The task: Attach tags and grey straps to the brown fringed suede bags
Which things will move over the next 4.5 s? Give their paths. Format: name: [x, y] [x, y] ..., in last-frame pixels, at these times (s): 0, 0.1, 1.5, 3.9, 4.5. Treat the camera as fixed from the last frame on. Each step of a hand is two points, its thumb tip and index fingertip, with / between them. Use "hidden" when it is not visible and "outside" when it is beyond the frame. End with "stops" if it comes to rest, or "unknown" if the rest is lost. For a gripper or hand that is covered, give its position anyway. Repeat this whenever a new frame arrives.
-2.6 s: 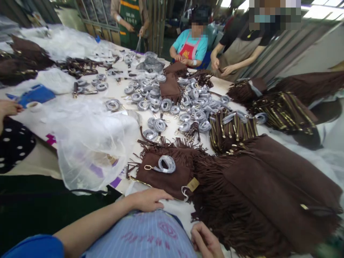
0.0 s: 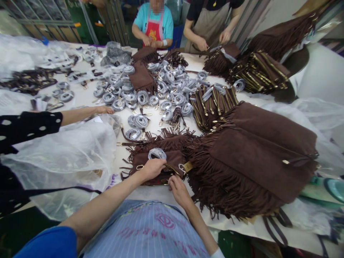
left hand: [164, 166]/[164, 167] [164, 165]/[164, 167] [166, 175]/[170, 171] unknown
right hand: [172, 182]/[169, 185] [171, 181]/[168, 184] [173, 181]/[171, 185] [174, 169]/[170, 168] [170, 171]/[170, 175]

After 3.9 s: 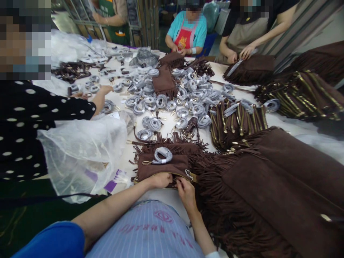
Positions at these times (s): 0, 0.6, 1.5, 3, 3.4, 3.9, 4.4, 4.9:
coiled grey strap: [163, 156] [162, 157] [167, 160] [166, 160] [168, 161] stops
right hand: [178, 180]/[174, 179] [174, 182]/[172, 186] [171, 175]/[171, 181] [178, 187]/[178, 189] [183, 182]/[181, 182] [179, 184]/[180, 183] [180, 185]/[180, 184] [177, 186]/[178, 184]

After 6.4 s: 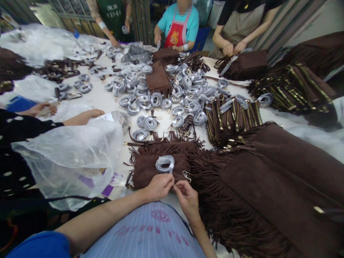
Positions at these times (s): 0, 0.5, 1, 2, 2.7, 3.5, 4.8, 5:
brown fringed suede bag: [160, 171] [159, 171] [159, 171] [159, 172] [164, 174] [155, 178] [157, 179] [163, 181]
coiled grey strap: [165, 164] [164, 164] [165, 165] [186, 173] [170, 195] [167, 180] [161, 188] [158, 186]
left hand: [172, 183]/[172, 186] [172, 183]/[172, 187] [170, 186]/[170, 189] [153, 177]/[156, 178] [161, 167]/[164, 171] [152, 165]/[153, 166] [154, 187]/[153, 184] [140, 170]/[150, 168]
right hand: [174, 187]/[175, 188] [175, 187]/[176, 190] [176, 190]/[174, 194] [186, 178]/[187, 173] [175, 189]/[174, 184] [185, 178]/[181, 170] [192, 190]/[189, 192] [195, 191]/[191, 191]

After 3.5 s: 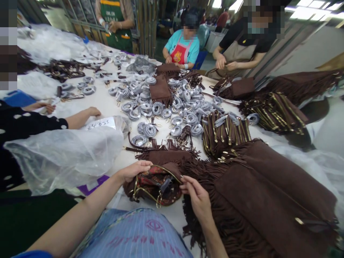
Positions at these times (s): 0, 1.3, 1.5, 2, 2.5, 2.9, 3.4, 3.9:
brown fringed suede bag: [154, 183] [155, 186] [162, 188] [162, 188] [162, 184] [162, 184] [162, 190] [165, 189]
coiled grey strap: [166, 186] [160, 194] [161, 190] stops
left hand: [153, 170]/[153, 172] [151, 193]/[151, 191] [141, 175]/[150, 174] [129, 174]/[133, 176] [131, 187]/[138, 182] [130, 186]/[136, 182] [130, 195]/[137, 189] [132, 191]/[127, 195]
right hand: [184, 186]/[180, 178] [189, 199]/[185, 201] [191, 199]/[188, 200] [196, 197]/[193, 195] [161, 188]/[156, 179] [136, 188]/[132, 176] [129, 197]/[129, 192] [131, 195]/[129, 196]

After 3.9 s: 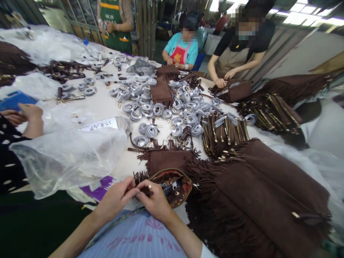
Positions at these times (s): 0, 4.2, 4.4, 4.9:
brown fringed suede bag: [169, 187] outside [292, 166] [255, 162]
left hand: [138, 189]/[132, 194] [156, 190]/[155, 195] [155, 191]/[154, 196] [144, 181]/[144, 185]
right hand: [137, 193]/[135, 194] outside [292, 190]/[275, 174] [246, 199]/[243, 189]

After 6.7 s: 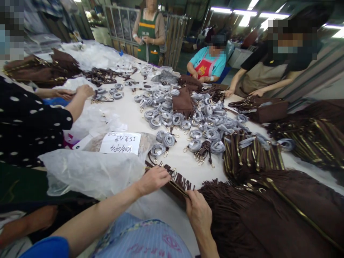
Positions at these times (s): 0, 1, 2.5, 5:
coiled grey strap: [158, 150] [158, 150] [158, 150] [163, 135]
left hand: [167, 178]/[168, 176] [143, 213]/[149, 200] [144, 198]/[146, 199] [161, 147]/[165, 139]
right hand: [191, 194]/[187, 195] [178, 197]/[172, 187] [155, 203]/[155, 216] [188, 190]/[185, 190]

